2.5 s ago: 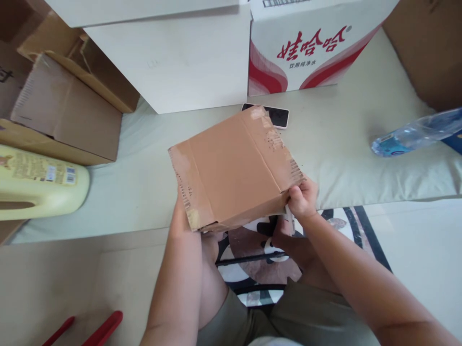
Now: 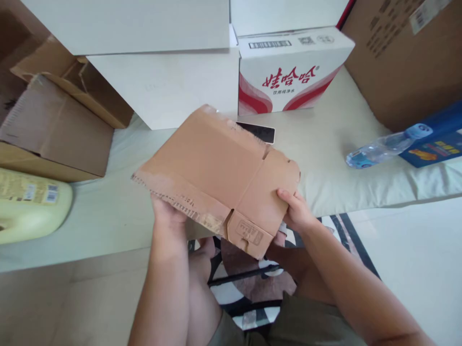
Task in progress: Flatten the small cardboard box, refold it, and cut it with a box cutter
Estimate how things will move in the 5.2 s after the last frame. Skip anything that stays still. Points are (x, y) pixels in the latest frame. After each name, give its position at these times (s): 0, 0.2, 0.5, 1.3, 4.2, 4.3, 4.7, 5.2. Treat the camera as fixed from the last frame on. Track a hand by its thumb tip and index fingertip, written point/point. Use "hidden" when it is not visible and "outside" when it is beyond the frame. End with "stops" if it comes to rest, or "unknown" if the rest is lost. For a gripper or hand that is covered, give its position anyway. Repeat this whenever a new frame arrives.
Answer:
small brown cardboard box with torn flaps: (220, 180) (244, 166) (405, 105) hidden hidden hidden hidden hidden
brown cardboard box with taped bottom: (56, 133) (56, 133) (56, 133) (56, 133) (214, 194) (216, 192) (222, 200) (229, 194)
white box cutter: (271, 183) (270, 176) (268, 164) stops
left hand: (155, 167)/(176, 164) (164, 167)/(170, 182) (169, 172)/(168, 187) (159, 175)/(158, 193) unknown
right hand: (276, 189)/(272, 187) (301, 179)/(296, 182) (409, 146)/(419, 156) (340, 85)/(342, 78) (253, 197)/(268, 165) (256, 197)/(264, 168) (265, 194)/(261, 180) (267, 200)/(261, 187)

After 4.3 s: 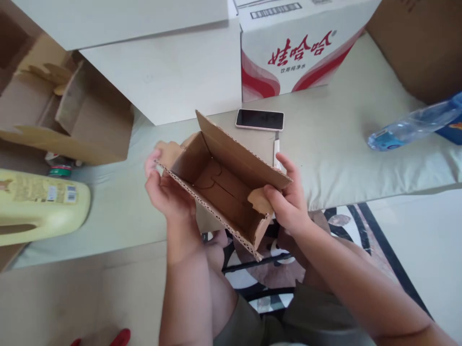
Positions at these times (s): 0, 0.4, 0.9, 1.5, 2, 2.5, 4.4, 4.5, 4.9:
brown cardboard box with taped bottom: (224, 185) (234, 193) (241, 193) (261, 215) (266, 207) (255, 224) (211, 145) (212, 142) (243, 168)
left hand: (152, 166)/(158, 155) (159, 174)/(175, 156) (181, 205)/(180, 174) (224, 194)/(204, 167) (213, 175)/(221, 164) (198, 183)/(213, 199) (188, 167)/(214, 173) (187, 169)/(216, 178) (229, 183)/(226, 191)
right hand: (266, 188)/(274, 156) (276, 185)/(271, 170) (279, 191)/(272, 177) (310, 216)/(280, 200) (324, 245)/(301, 204) (301, 293)/(305, 230) (270, 217)/(260, 187) (274, 214)/(265, 185) (290, 201)/(284, 192)

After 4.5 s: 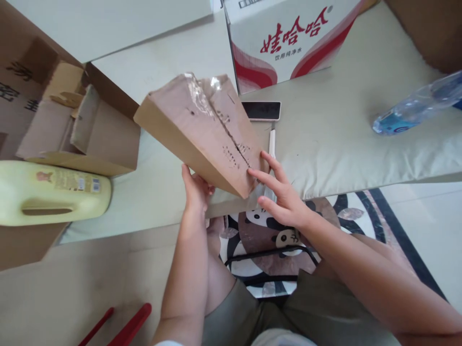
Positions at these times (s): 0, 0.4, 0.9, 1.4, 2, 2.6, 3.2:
brown cardboard box with taped bottom: (202, 135) (233, 158) (228, 176) (244, 190) (242, 196) (240, 191) (239, 191)
white box cutter: (272, 143) (272, 143) (272, 143) (269, 154) (242, 164) (233, 196) (232, 187)
left hand: (181, 160)/(210, 169) (223, 173)/(221, 181) (189, 164)/(181, 148) (197, 169)/(191, 162) (197, 171)/(203, 155) stops
right hand: (257, 200)/(248, 173) (270, 186)/(266, 179) (271, 171)/(267, 159) (276, 164)/(272, 157) (249, 188)/(235, 185) (240, 221)/(229, 223) (235, 207)/(225, 201)

